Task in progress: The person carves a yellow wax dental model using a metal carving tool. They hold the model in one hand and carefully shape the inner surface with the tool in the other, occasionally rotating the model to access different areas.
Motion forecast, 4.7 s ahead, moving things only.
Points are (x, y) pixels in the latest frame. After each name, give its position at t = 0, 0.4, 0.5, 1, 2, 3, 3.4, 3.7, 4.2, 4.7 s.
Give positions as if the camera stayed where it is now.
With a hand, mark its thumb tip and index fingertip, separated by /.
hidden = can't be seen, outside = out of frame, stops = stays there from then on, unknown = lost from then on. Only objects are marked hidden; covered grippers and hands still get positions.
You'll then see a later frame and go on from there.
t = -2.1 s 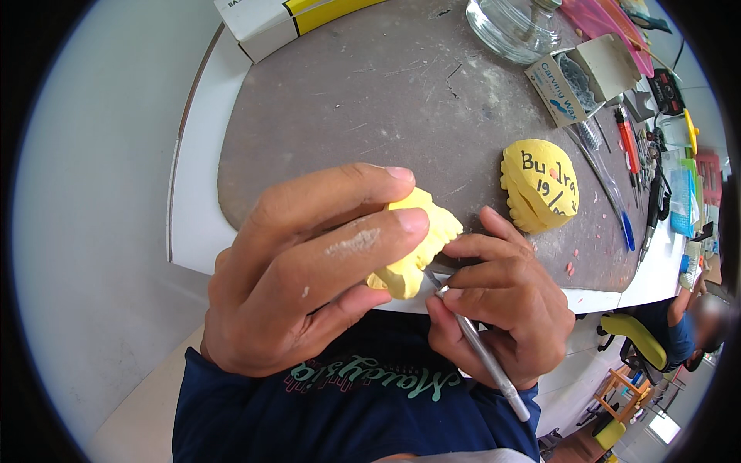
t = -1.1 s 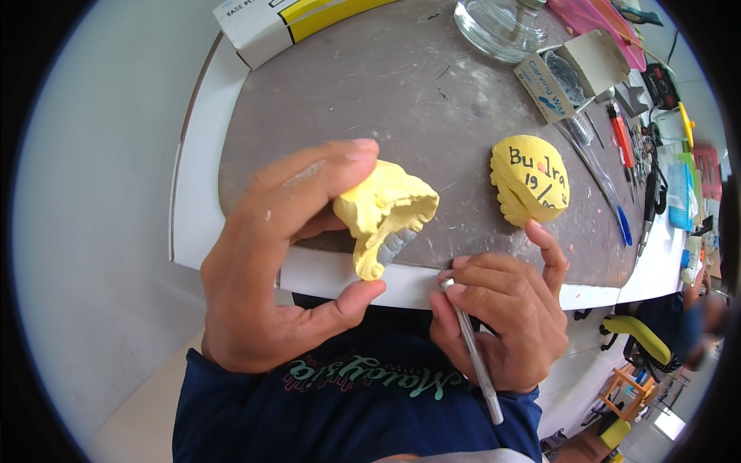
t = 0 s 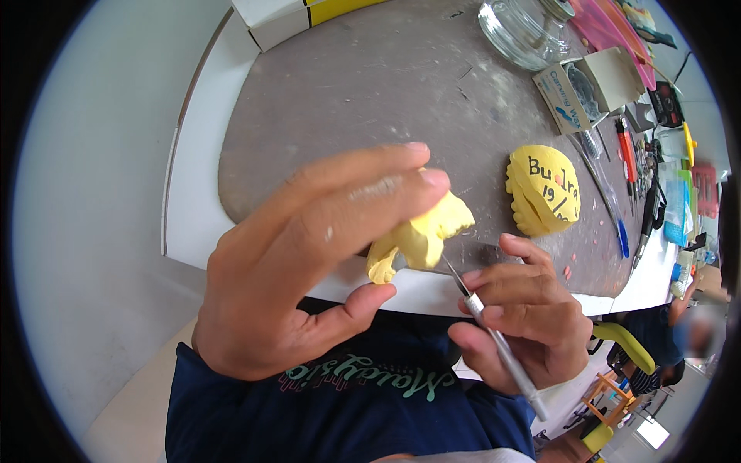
yellow dental model with gray wax teeth: (423, 231) (439, 229) (440, 228) (438, 229) (439, 234) (449, 235) (448, 235) (446, 235) (435, 231) (433, 230)
left hand: (396, 282)/(421, 184) (382, 268)/(453, 172) (381, 269)/(452, 168) (375, 266)/(447, 167) (403, 271)/(442, 176) (404, 272)/(455, 205) (400, 270)/(452, 199) (411, 275)/(448, 185) (420, 283)/(448, 173) (418, 279)/(447, 174)
right hand: (443, 328)/(491, 310) (450, 301)/(484, 290) (443, 301)/(478, 291) (436, 296)/(464, 289) (432, 290)/(459, 283) stops

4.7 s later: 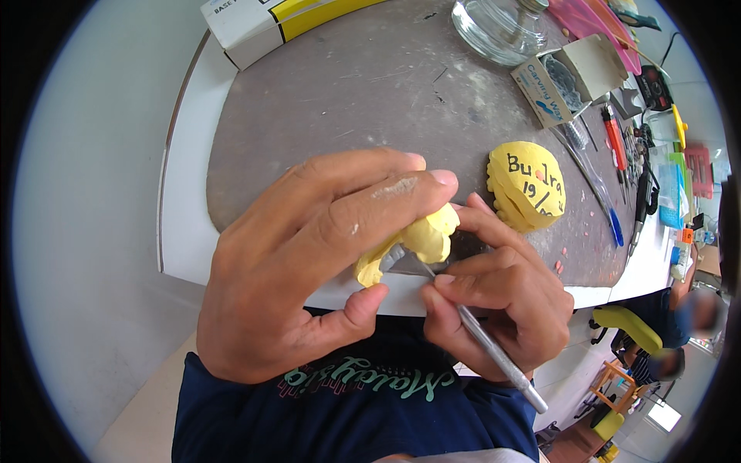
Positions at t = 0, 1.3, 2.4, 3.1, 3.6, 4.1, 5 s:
yellow dental model with gray wax teeth: (413, 235) (421, 165) (423, 171) (401, 161) (376, 162) (370, 159) (439, 202)
metal carving knife: (478, 333) (566, 187) (566, 187) (566, 187) (566, 187) (569, 188) (574, 188)
clear and blue toothbrush: (595, 182) (595, 182) (569, 215) (578, 198) (564, 160) (474, 176) (604, 168)
left hand: (403, 283)/(423, 180) (420, 220)/(426, 121) (427, 223)/(420, 127) (408, 221)/(384, 122) (397, 214)/(345, 121) (374, 216)/(356, 113) (428, 281)/(433, 117)
right hand: (423, 294)/(448, 285) (607, 187)/(609, 174) (592, 248)/(590, 211) (606, 236)/(594, 204) (593, 184)/(576, 151) (559, 187)/(533, 160) (594, 214)/(601, 181)

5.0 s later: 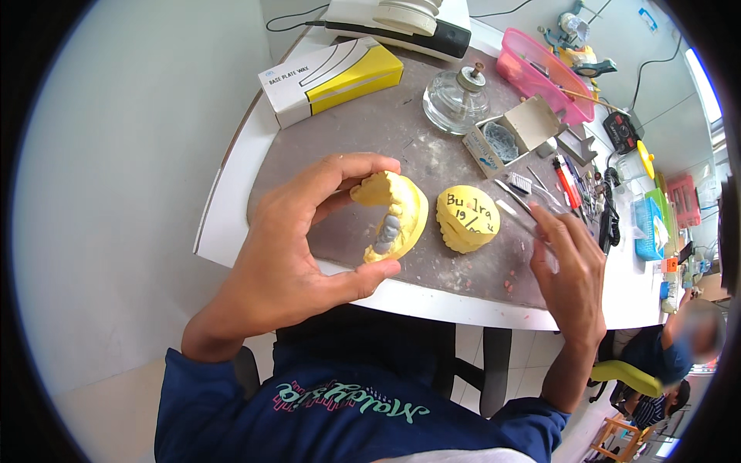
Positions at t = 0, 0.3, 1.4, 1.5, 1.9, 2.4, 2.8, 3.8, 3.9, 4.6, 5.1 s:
yellow dental model with gray wax teeth: (393, 213) (429, 150) (452, 150) (452, 150) (444, 147) (417, 135) (400, 159) (428, 220) (428, 224) (430, 242) (424, 243)
metal carving knife: (524, 225) (574, 273) (606, 206) (602, 195) (528, 163) (553, 175) (498, 242) (542, 251) (517, 296) (493, 324) (479, 323)
yellow dental model with black handwriting: (468, 218) (468, 218) (571, 191) stops
open cardboard box of carving wax: (506, 139) (506, 139) (506, 139) (506, 139) (506, 139) (535, 145) (474, 209) (486, 207) stops
left hand: (388, 267)/(389, 165) (431, 202)/(428, 110) (461, 188)/(462, 128) (462, 187)/(463, 127) (447, 181)/(450, 120) (422, 191)/(411, 94) (414, 219)/(385, 105) (444, 246)/(426, 175) (441, 260)/(430, 178) (443, 323)/(431, 198) (439, 334)/(426, 199)
right hand: (543, 242)/(541, 212) (564, 263)/(579, 263) (563, 211)/(592, 210) (567, 204)/(592, 203) (500, 191)/(516, 166) (521, 188)/(531, 181) (462, 276)/(478, 256) (553, 326)/(528, 217) (517, 331)/(527, 256) (455, 299)/(495, 293) (437, 292)/(473, 290)

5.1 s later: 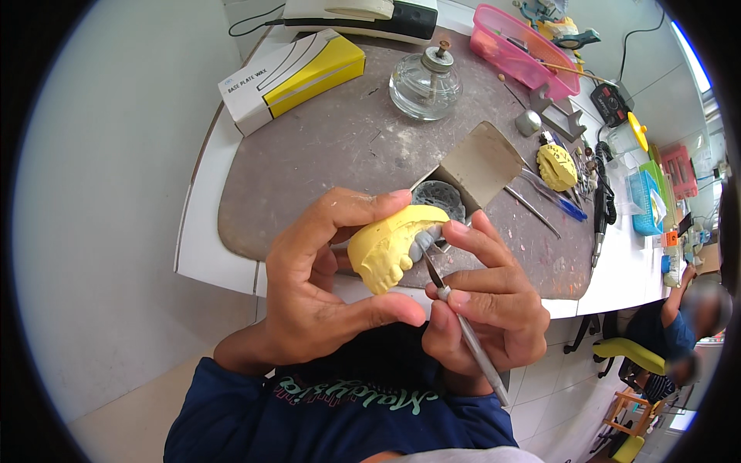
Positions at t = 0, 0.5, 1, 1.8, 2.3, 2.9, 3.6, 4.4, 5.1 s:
metal carving knife: (464, 326) (464, 325) (467, 327) (466, 326) (466, 323) (456, 328) (461, 326) (473, 323) (482, 327)
left hand: (416, 344)/(392, 195) (416, 345)/(396, 196) (422, 318)/(403, 198) (421, 306)/(407, 201) (421, 307)/(406, 201) (420, 315)/(399, 201) (418, 322)/(396, 198) unknown
right hand: (413, 297)/(452, 293) (413, 294)/(449, 291) (421, 298)/(454, 295) (421, 297)/(454, 295) (419, 299)/(459, 296) (410, 300)/(445, 291) (414, 294)/(452, 289) (425, 293)/(458, 289) (435, 303)/(469, 292)

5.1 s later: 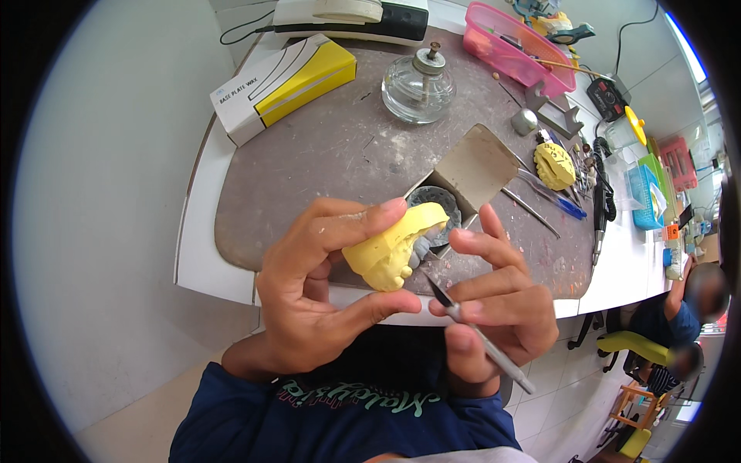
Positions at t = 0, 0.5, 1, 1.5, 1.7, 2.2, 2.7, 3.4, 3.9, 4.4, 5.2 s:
yellow dental model with gray wax teeth: (390, 244) (365, 236) (376, 257) (387, 249) (384, 249) (382, 246) (385, 245) (403, 254) (405, 258) hidden hidden
metal carving knife: (477, 335) (487, 317) (470, 286) (560, 252) (523, 262) (519, 331) (445, 346) (452, 339) (449, 345) (448, 346) (463, 351)
left hand: (416, 311)/(395, 206) (429, 305)/(368, 178) (425, 304)/(369, 184) (408, 297)/(367, 221) (419, 298)/(349, 215) (421, 305)/(353, 233) (413, 293)/(375, 245) (417, 309)/(400, 258) (413, 317)/(396, 262) unknown
right hand: (429, 312)/(464, 300) (443, 283)/(465, 259) (383, 286)/(404, 259) (502, 182)/(514, 205) (482, 208)/(492, 196) (491, 306)/(514, 292) (392, 324)/(449, 319) (403, 324)/(458, 318) (407, 329)/(455, 327) (407, 329)/(452, 325) (427, 338)/(466, 331)

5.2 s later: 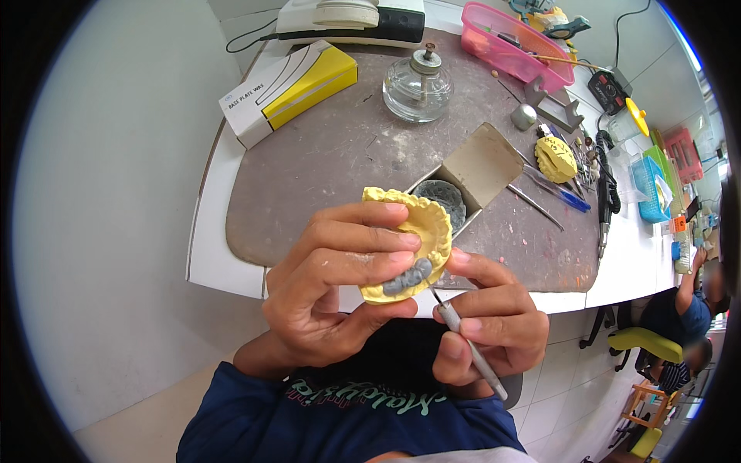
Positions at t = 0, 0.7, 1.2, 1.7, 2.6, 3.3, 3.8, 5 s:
yellow dental model with gray wax teeth: hidden (414, 250) (427, 256) (426, 256) (401, 240) (400, 239) (403, 236) (372, 269)
metal carving knife: (465, 339) (482, 340) (488, 342) (485, 344) (468, 319) (448, 316) (482, 316) (453, 342)
right hand: (430, 326)/(467, 319) (460, 337)/(489, 320) (465, 336)/(489, 325) (455, 333)/(479, 325) (418, 305)/(466, 292) (402, 295)/(440, 286) (441, 295)/(479, 275) (401, 309)/(429, 307)

